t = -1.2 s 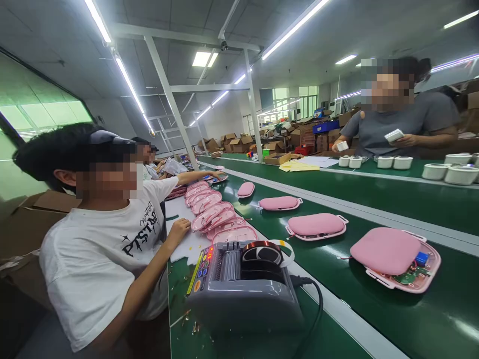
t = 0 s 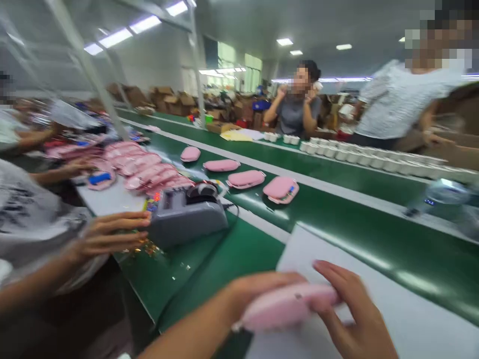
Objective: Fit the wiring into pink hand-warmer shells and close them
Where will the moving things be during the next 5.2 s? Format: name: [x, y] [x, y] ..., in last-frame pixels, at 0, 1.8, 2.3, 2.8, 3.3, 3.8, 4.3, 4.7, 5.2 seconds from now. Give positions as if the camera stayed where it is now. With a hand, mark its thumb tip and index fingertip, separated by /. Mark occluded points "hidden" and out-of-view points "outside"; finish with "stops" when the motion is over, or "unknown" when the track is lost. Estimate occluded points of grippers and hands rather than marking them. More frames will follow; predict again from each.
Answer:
pink hand-warmer shell: [286, 305] hidden [404, 239] stops
pink hand-warmer shell: [246, 179] [246, 179] [252, 178] [249, 224] [275, 264] [291, 269] [304, 283] [311, 292] [318, 299]
left hand: [290, 269]/[299, 288] [289, 272]/[300, 279] [277, 252]/[278, 258] [296, 280]/[265, 221] [287, 262]/[289, 240] [277, 248]/[291, 256] [274, 270]/[299, 267] [286, 289]/[297, 252] [287, 297]/[300, 261]

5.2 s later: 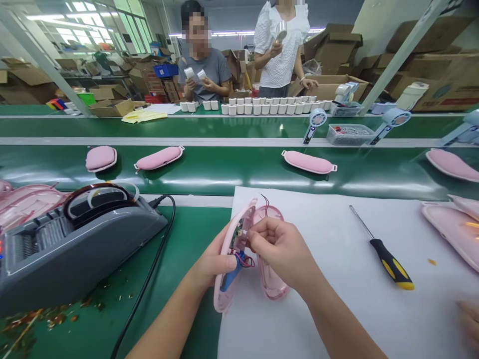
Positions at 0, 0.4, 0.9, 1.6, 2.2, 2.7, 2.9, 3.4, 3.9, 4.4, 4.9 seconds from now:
pink hand-warmer shell: [244, 255] [248, 257] [260, 261] [257, 262] [250, 262] [248, 261] [250, 262] [253, 266] [257, 269] [252, 269] [243, 263]
left hand: [235, 261]/[246, 218] [241, 260]/[250, 216] [245, 257]/[253, 220] [241, 252]/[251, 218] [241, 255]/[254, 218] [243, 259]/[251, 218] [247, 264]/[251, 220] [248, 262]/[254, 220] [251, 246]/[261, 228] [240, 240]/[256, 236] [240, 235]/[239, 226]
right hand: [250, 235]/[250, 242] [251, 235]/[249, 244] [282, 210]/[275, 214] [258, 232]/[249, 235] [267, 224]/[261, 222] [254, 237]/[255, 252] [255, 236]/[255, 253] [256, 237]/[257, 257] [263, 230]/[261, 241] [257, 238]/[251, 244] [250, 239]/[254, 237]

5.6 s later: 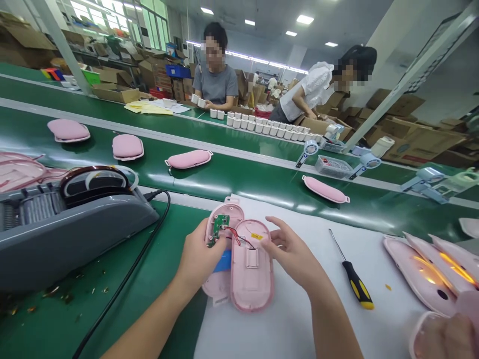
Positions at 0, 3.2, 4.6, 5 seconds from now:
pink hand-warmer shell: [238, 259] [230, 250] [239, 266] [240, 325]
left hand: [225, 234]/[223, 231] [230, 231]/[232, 222] [245, 308]/[240, 225] [227, 337]/[277, 248]
right hand: [263, 234]/[265, 220] [235, 237]/[230, 223] [267, 223]/[251, 240] [314, 219]/[270, 257]

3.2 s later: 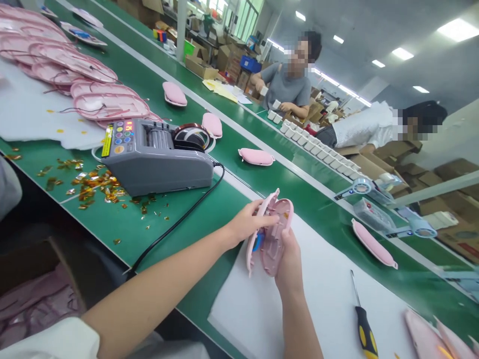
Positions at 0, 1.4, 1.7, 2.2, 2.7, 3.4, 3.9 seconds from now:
pink hand-warmer shell: [269, 235] [284, 250] [295, 288] [268, 288] [270, 290] [288, 259] [287, 257]
left hand: [281, 220]/[276, 214] [289, 281]/[293, 219] [312, 284]/[324, 252] [291, 234]/[297, 267] unknown
right hand: [282, 227]/[272, 214] [322, 228]/[293, 236] [396, 241]/[323, 255] [325, 236]/[291, 255] [330, 252]/[298, 263] [290, 273]/[297, 261] [293, 266]/[296, 254]

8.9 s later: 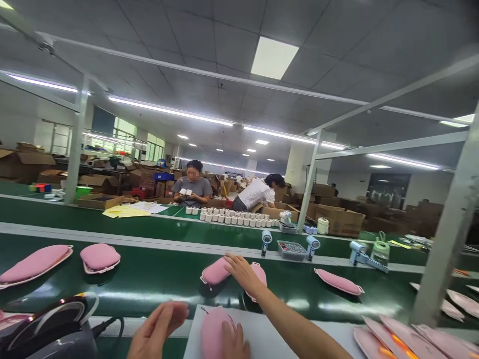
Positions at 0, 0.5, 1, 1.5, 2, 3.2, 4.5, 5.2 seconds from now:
pink hand-warmer shell: [217, 333] [216, 344] outside outside outside outside outside outside
left hand: [171, 304]/[175, 309] [195, 329]/[195, 348] [174, 340]/[184, 319] [180, 339]/[200, 338] [179, 339]/[200, 351] [187, 350]/[211, 351] [186, 355]/[208, 343] outside/[208, 336]
right hand: [229, 267]/[221, 266] outside/[219, 333] outside/[193, 346] outside/[207, 338] outside outside [208, 343]/outside outside

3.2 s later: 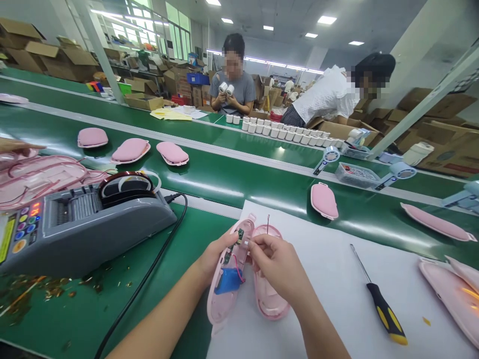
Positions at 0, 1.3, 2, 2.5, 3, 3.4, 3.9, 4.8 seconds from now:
pink hand-warmer shell: [245, 273] [251, 277] [251, 279] [254, 284] [257, 283] [250, 264] [243, 254] [241, 257]
left hand: [242, 236]/[260, 235] [240, 236]/[256, 228] [245, 247]/[258, 226] [248, 247]/[260, 228] [250, 239]/[259, 232] [233, 242]/[241, 211] [237, 256]/[224, 206] [225, 233]/[227, 204]
right hand: [250, 241]/[246, 252] [263, 236]/[258, 243] [258, 255]/[261, 272] [259, 260]/[261, 274] [257, 246]/[252, 260] [275, 232]/[276, 227] [256, 238]/[253, 225] [254, 239]/[253, 225]

